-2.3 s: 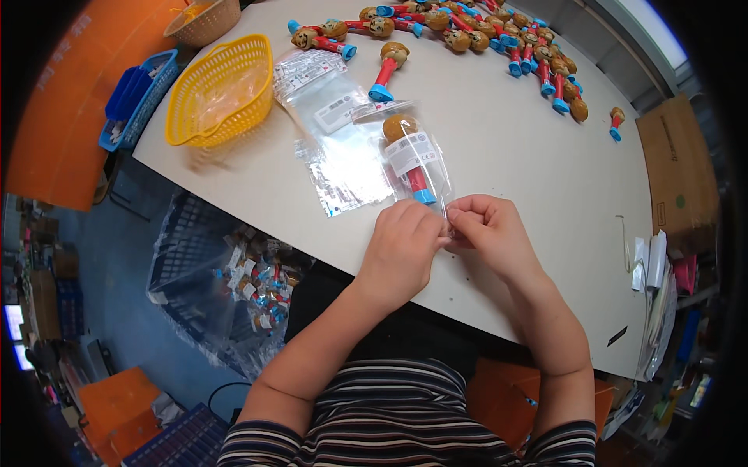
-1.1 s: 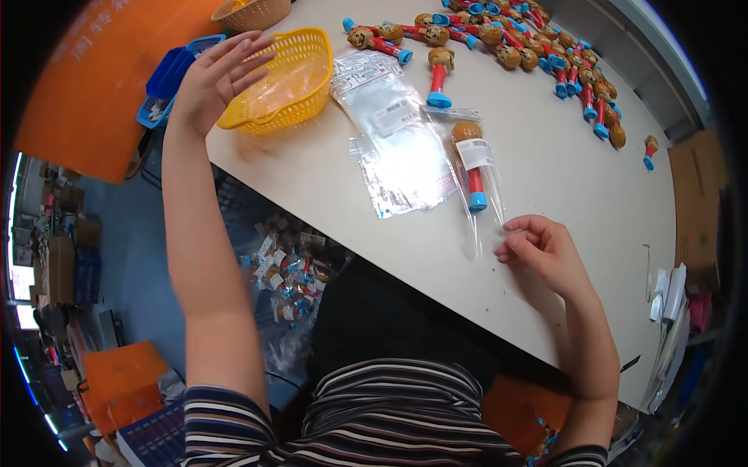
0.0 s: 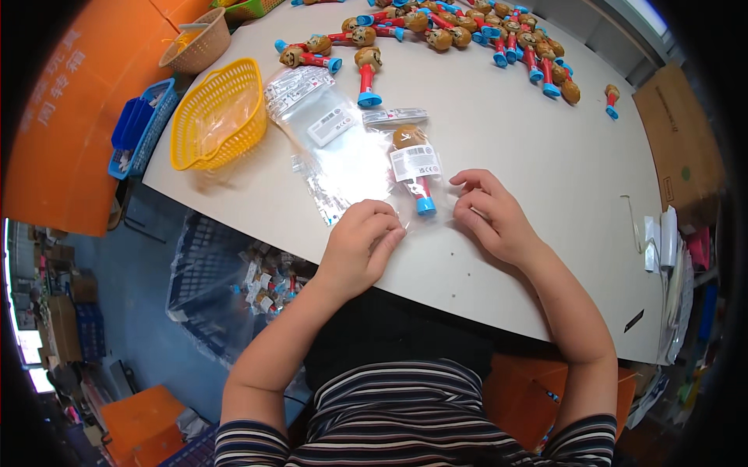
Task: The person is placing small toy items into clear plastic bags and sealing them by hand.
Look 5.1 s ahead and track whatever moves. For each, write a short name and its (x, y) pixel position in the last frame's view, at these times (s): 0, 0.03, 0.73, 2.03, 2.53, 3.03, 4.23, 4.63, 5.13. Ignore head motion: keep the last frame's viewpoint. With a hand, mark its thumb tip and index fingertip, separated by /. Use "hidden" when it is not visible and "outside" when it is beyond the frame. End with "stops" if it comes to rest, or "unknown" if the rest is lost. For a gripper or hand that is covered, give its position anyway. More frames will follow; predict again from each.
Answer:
bagged red and blue toy with brown head: (415, 167) (415, 167) (421, 169) (320, 283) hidden hidden hidden hidden hidden
red and blue toy with brown head: (367, 75) (367, 75) (367, 75) (367, 75) (367, 75) (367, 75) (366, 73) (398, 138) (405, 190)
clear plastic bag with barcode label: (337, 142) (337, 142) (337, 142) (337, 142) (337, 142) (346, 133) (340, 133) (335, 135) (340, 122)
left hand: (399, 235)/(395, 229) (399, 233)/(395, 230) (415, 230)/(410, 219) (289, 307)/(272, 298) (280, 252)/(272, 245) (376, 174)/(368, 171) (364, 176)/(362, 169) (369, 170)/(364, 168) (377, 152)/(372, 149)
right hand: (461, 218)/(464, 218) (461, 217)/(464, 218) (466, 205)/(458, 213) (458, 280)/(450, 280) (454, 265)/(442, 267) (437, 184)/(426, 196) (366, 93)/(388, 80) (450, 133)/(432, 143) (442, 205)/(430, 193)

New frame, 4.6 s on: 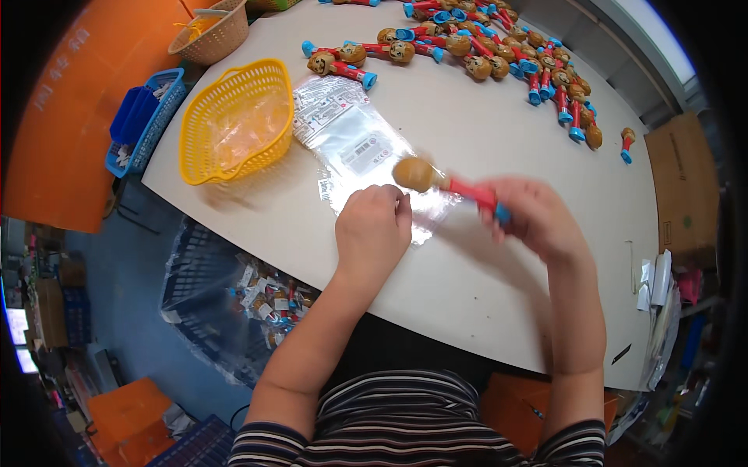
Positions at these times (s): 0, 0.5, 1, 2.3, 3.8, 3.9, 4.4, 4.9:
red and blue toy with brown head: (450, 186) (449, 239) (455, 225) (445, 204) (428, 208) (429, 206) (433, 198) (428, 198)
clear plastic bag with barcode label: (372, 161) (384, 152) (380, 146) (405, 165) (425, 201) (425, 200) (430, 197) (429, 193)
left hand: (404, 203)/(400, 201) (420, 190)/(416, 186) (444, 202)/(443, 197) (450, 220)/(448, 217) (472, 274)/(475, 264) (469, 271)/(473, 264) (429, 276)/(426, 270) (460, 278)/(459, 271)
right hand: (497, 185)/(474, 187) (477, 253)/(465, 237) (476, 251)/(468, 229) (472, 252)/(476, 231) (479, 251)/(467, 260) (477, 251)/(465, 260) (476, 243)/(465, 251) (470, 252)/(457, 258)

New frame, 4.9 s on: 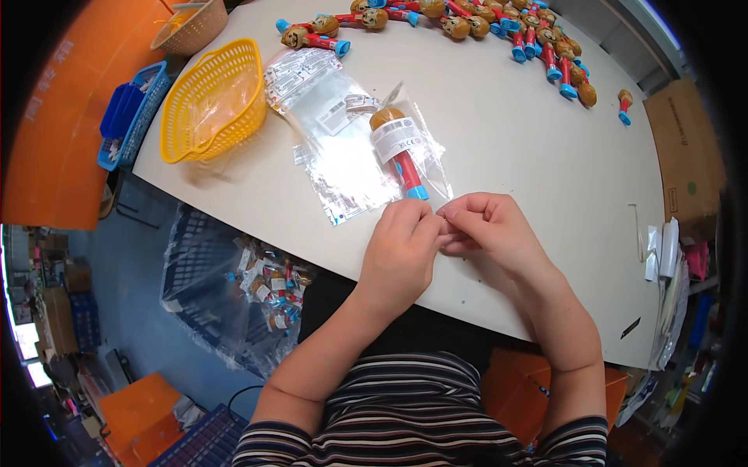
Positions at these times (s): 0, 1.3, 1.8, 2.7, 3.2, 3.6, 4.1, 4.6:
red and blue toy with brown head: (400, 154) (413, 142) (421, 144) (429, 160) (439, 158) (446, 164) (440, 166) (449, 172)
clear plastic bag with barcode label: (401, 149) (412, 139) (422, 140) (430, 153) (439, 150) (444, 155) (439, 160) (448, 163)
left hand: (442, 238)/(440, 229) (379, 210)/(393, 186) (417, 215)/(437, 193) (407, 221)/(401, 216) (415, 201)/(405, 203) (424, 196)/(423, 200) (416, 206)/(413, 208) (434, 194)/(416, 185)
right hand: (451, 210)/(438, 218) (480, 201)/(465, 173) (473, 201)/(462, 192) (480, 204)/(477, 209) (474, 186)/(464, 195) (482, 188)/(470, 194) (476, 194)/(472, 209) (476, 202)/(480, 201)

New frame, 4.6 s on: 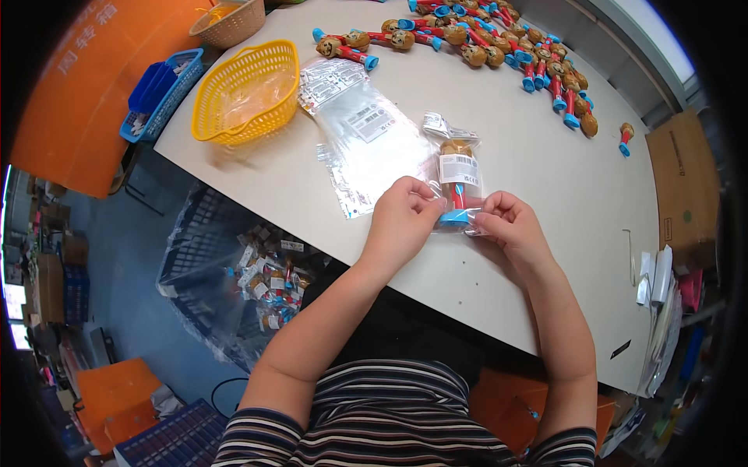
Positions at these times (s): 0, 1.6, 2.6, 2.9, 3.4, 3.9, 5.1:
red and blue toy with brown head: (457, 183) (422, 193) (430, 201) (424, 202) (437, 200) (445, 195) (441, 191)
clear plastic bag with barcode label: (457, 175) (414, 185) (423, 191) (414, 193) (428, 190) (439, 184) (437, 182)
left hand: (442, 202)/(425, 193) (256, 44)/(234, 32) (414, 161)/(370, 142) (412, 161)/(381, 143) (370, 163)/(410, 137) (385, 142)/(415, 141) (445, 153)/(428, 142)
right hand: (479, 212)/(483, 212) (452, 231)/(442, 221) (452, 246)/(452, 221) (454, 245)/(452, 221) (470, 244)/(456, 221) (462, 250)/(456, 217) (467, 231)/(458, 210)

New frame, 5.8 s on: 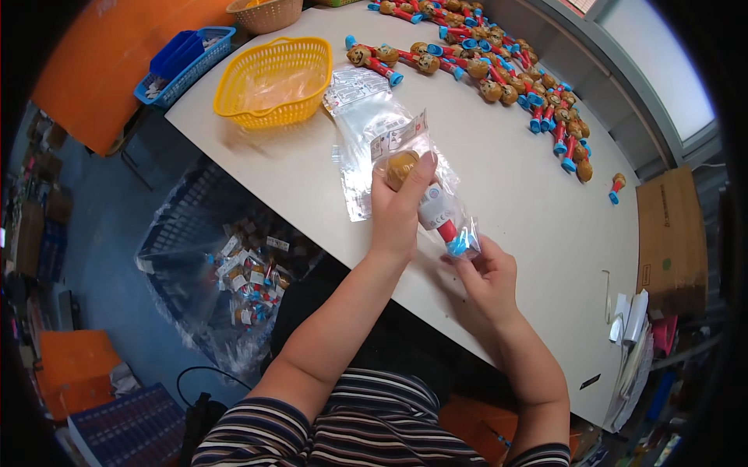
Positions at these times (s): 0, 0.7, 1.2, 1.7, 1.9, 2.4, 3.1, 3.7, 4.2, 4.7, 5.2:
red and blue toy with brown head: (430, 205) (235, 273) hidden hidden hidden hidden hidden hidden hidden hidden hidden
clear plastic bag with barcode label: (427, 196) (231, 268) hidden hidden hidden hidden hidden hidden hidden hidden hidden
red and blue toy with brown head: (483, 83) (483, 83) (483, 83) (483, 83) (483, 83) (483, 83) (519, 166) (466, 203) (461, 200) (466, 200) (449, 196)
clear plastic bag with barcode label: (383, 142) (383, 142) (383, 142) (419, 152) (418, 145) (377, 138) (384, 137) (396, 139) (429, 125) (432, 139) (404, 155)
left hand: (423, 158)/(420, 151) (225, 251)/(223, 255) (383, 205)/(379, 177) (427, 199)/(428, 185) (435, 197)/(430, 178) (400, 178)/(401, 171) (407, 191)/(411, 185) (415, 181)/(415, 176) (439, 180)/(439, 173) (465, 198)/(466, 192) (459, 200)/(453, 189)
right hand: (454, 258)/(455, 234) (444, 252)/(431, 255) (447, 249)/(435, 252) (475, 192)/(444, 204) (447, 183)/(438, 200) (454, 147)/(460, 157) (500, 139)/(517, 151) (489, 224)/(483, 224) (473, 229)/(478, 221) (471, 223)/(482, 209) (459, 231)/(471, 211)

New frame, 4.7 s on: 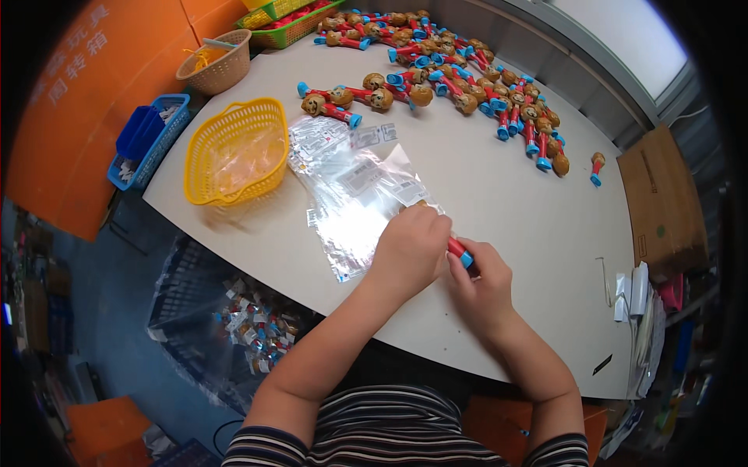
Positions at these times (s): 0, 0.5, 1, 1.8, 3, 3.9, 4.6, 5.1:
red and blue toy with brown head: (444, 237) (427, 237) (415, 240) (404, 210) (369, 215) (369, 222) (371, 222) (376, 223)
clear plastic bag with barcode label: (400, 184) (375, 210) (380, 209) (395, 202) (366, 208) (367, 213) (368, 214) (376, 215)
left hand: (443, 236)/(443, 231) (437, 242)/(428, 233) (416, 251)/(415, 240) (423, 265)/(424, 257) (421, 276)/(416, 267) (407, 292)/(406, 287) (415, 286)/(412, 277) (362, 285)/(357, 286)
right hand: (454, 257)/(462, 241) (443, 267)/(451, 247) (437, 276)/(440, 257) (428, 250)/(432, 219) (427, 255)/(422, 254) (421, 262)/(413, 272) (423, 266)/(412, 275) (418, 259)/(411, 271)

